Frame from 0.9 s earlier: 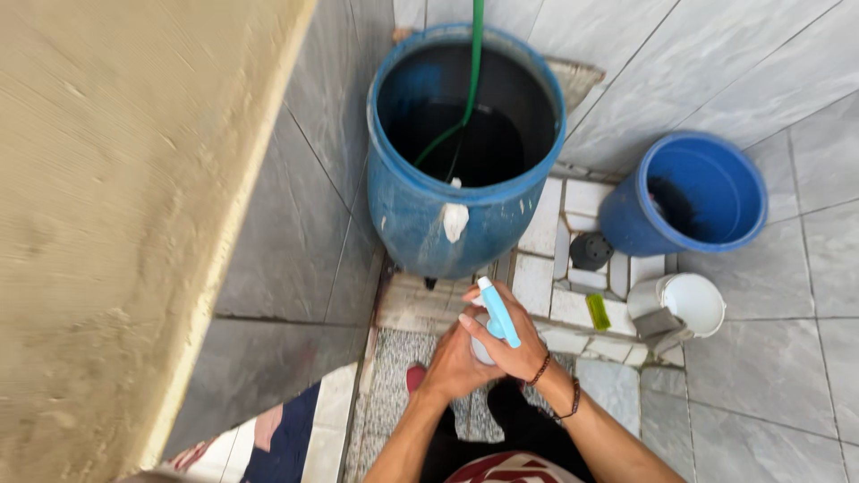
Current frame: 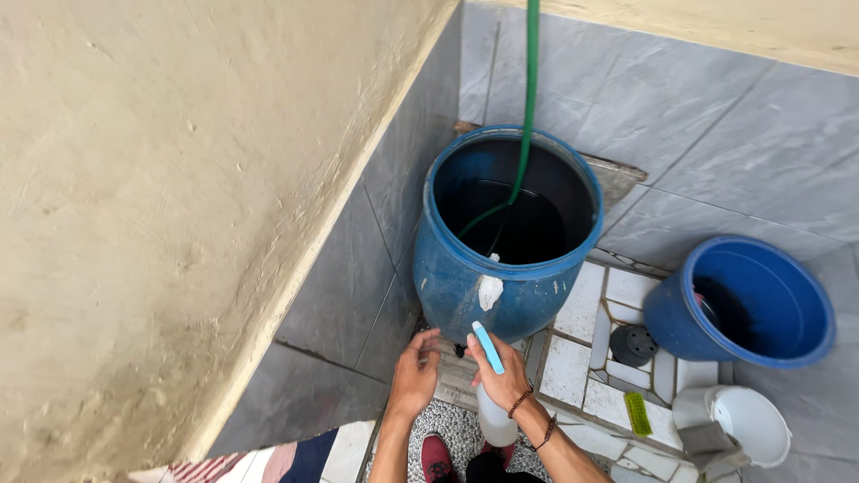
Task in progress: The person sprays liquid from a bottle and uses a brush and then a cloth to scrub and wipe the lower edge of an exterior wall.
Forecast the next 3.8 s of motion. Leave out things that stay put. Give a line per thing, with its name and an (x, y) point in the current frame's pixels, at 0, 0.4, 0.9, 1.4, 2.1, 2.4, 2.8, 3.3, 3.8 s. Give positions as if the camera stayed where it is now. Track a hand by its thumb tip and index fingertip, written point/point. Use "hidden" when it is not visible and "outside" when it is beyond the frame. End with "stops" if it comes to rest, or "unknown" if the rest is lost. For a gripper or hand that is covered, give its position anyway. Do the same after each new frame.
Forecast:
translucent spray bottle with light blue trigger head: (494, 389) (498, 371) (487, 372) (472, 402) (468, 420) (467, 413) (489, 421) (520, 418) (541, 412)
left hand: (433, 350)/(436, 331) (439, 325)/(442, 310) (421, 325)/(426, 311) (394, 330)/(403, 319) (394, 332)/(406, 324) (402, 335)/(415, 327) (397, 331)/(408, 321) (418, 346)/(427, 336) (444, 353)/(453, 342)
right hand: (469, 340)/(467, 345) (476, 320)/(473, 323) (456, 321)/(458, 324) (438, 353)/(448, 359) (446, 366)/(458, 363) (446, 361)/(458, 362) (462, 367)/(470, 375) (494, 369)/(495, 379) (525, 366)/(522, 366)

